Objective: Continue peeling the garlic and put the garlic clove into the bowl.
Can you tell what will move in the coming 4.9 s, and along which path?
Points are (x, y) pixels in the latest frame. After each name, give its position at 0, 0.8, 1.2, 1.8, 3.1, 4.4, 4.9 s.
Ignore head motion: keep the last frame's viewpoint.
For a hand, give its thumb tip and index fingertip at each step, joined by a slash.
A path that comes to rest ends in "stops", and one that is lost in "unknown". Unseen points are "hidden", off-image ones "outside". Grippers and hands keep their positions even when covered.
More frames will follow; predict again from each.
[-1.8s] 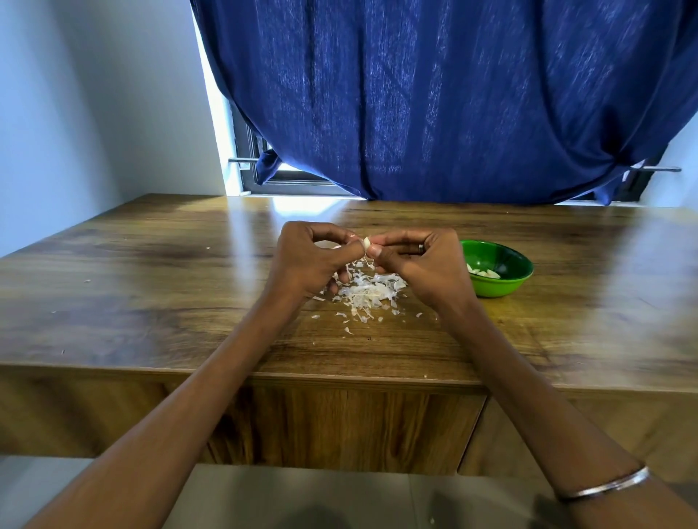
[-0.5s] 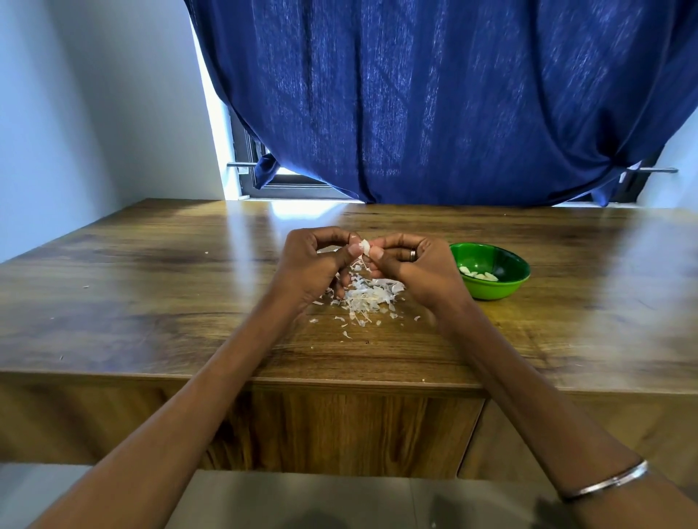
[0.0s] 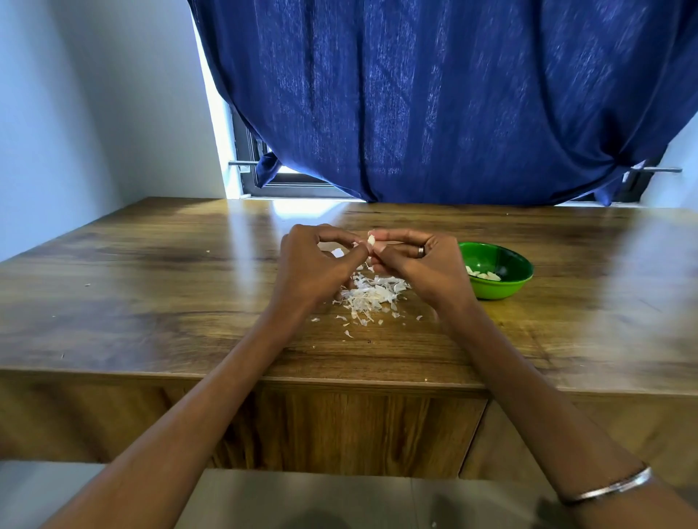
right hand: (376, 248)/(375, 234) (381, 245)/(379, 243) (373, 251)/(373, 251) (373, 256)/(372, 249) (372, 257)/(374, 243) stops

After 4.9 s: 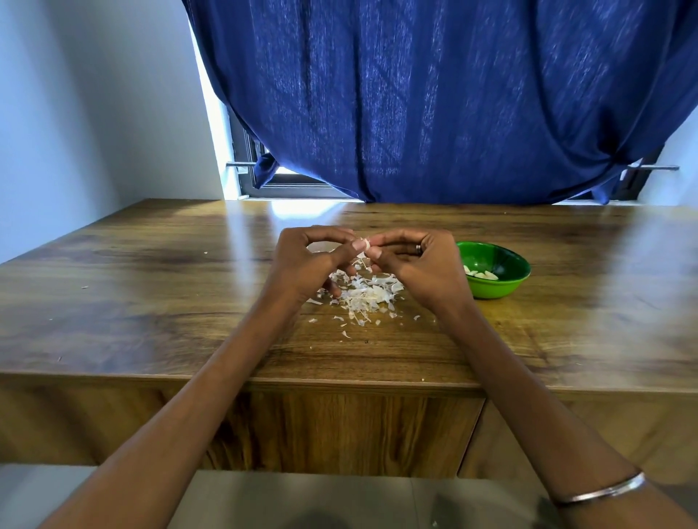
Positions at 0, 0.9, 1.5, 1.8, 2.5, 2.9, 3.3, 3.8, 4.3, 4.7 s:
left hand: (363, 244)/(359, 242) (362, 242)/(357, 245) (364, 239)/(359, 240) (366, 251)/(358, 242) (362, 251)/(355, 260) (373, 257)/(368, 245) (358, 251)/(357, 250) (357, 244)/(354, 246) (363, 246)/(360, 236) (365, 251)/(358, 251)

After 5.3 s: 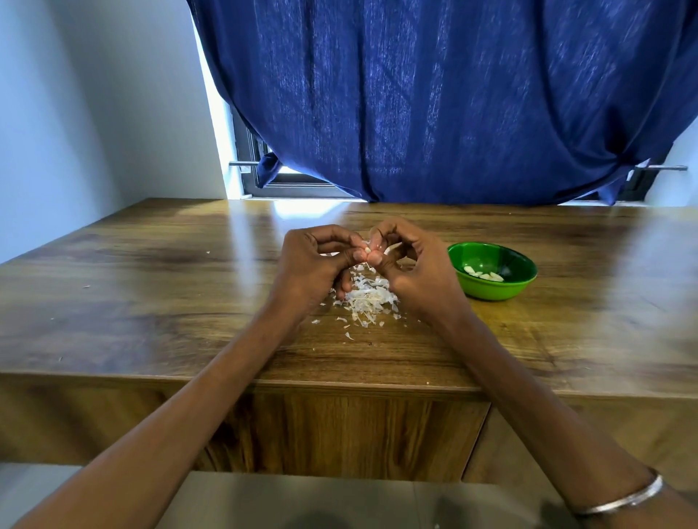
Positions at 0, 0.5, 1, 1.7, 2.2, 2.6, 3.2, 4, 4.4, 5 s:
garlic clove: (366, 245) (370, 243) (368, 236) (366, 229) (365, 230) (366, 230) (365, 231) (361, 231) (352, 221) (349, 223)
left hand: (366, 252)/(361, 251) (369, 247)/(362, 245) (367, 240)/(357, 229) (363, 235)/(361, 230) (363, 236)/(358, 234) (367, 237)/(369, 226) (366, 241)/(360, 229) (366, 241)/(359, 235) (357, 228)/(353, 222) (350, 224)/(355, 222)
right hand: (362, 255)/(370, 249) (362, 248)/(369, 248) (365, 238)/(369, 231) (370, 231)/(374, 228) (368, 231)/(372, 229) (375, 236)/(371, 236) (369, 240)/(371, 230) (368, 236)/(366, 240) (372, 235)/(370, 235) (368, 268)/(375, 259)

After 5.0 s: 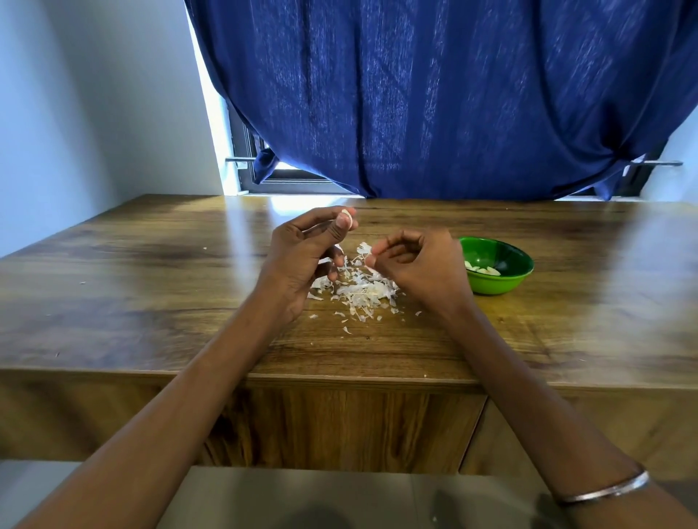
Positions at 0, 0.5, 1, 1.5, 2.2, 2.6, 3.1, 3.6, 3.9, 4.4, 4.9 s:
garlic clove: (347, 217) (355, 226) (363, 232) (367, 232) (368, 244) (366, 243) (361, 246) (361, 244) (361, 245) (365, 239) (360, 233)
left hand: (347, 218)/(353, 216) (349, 229)/(356, 218) (360, 234)/(361, 229) (357, 232)/(361, 223) (360, 240)/(364, 235) (360, 240)/(363, 239) (358, 244)/(360, 243) (357, 239)/(361, 242) (358, 241)/(363, 247) (362, 237)/(364, 242) (358, 228)/(361, 236)
right hand: (365, 262)/(372, 254) (370, 235)/(367, 230) (370, 238)/(374, 230) (381, 236)/(373, 229) (367, 248)/(374, 255) (374, 244)/(373, 246) (357, 248)/(362, 246) (359, 246)/(362, 254) (359, 253)/(360, 258) (358, 246)/(365, 250) (368, 236)/(368, 235)

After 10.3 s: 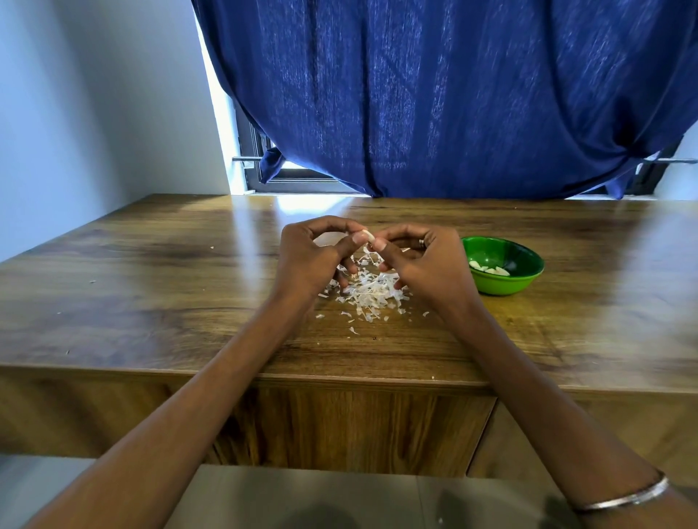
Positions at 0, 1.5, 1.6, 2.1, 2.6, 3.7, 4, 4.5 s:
garlic clove: (369, 235) (372, 234) (372, 234) (381, 232) (384, 228) hidden hidden hidden
left hand: (364, 237)/(361, 236) (368, 235)/(367, 244) (368, 235)/(369, 243) (367, 236)/(366, 241) (378, 263)/(367, 257) (357, 219)/(358, 254) (358, 221)/(359, 257) (364, 238)/(366, 243)
right hand: (374, 243)/(374, 238) (379, 237)/(379, 233) (380, 238)/(378, 234) (385, 231)/(380, 228) (392, 229)/(388, 221) (402, 283)/(392, 278) (407, 285)/(397, 280) (405, 265)/(400, 253)

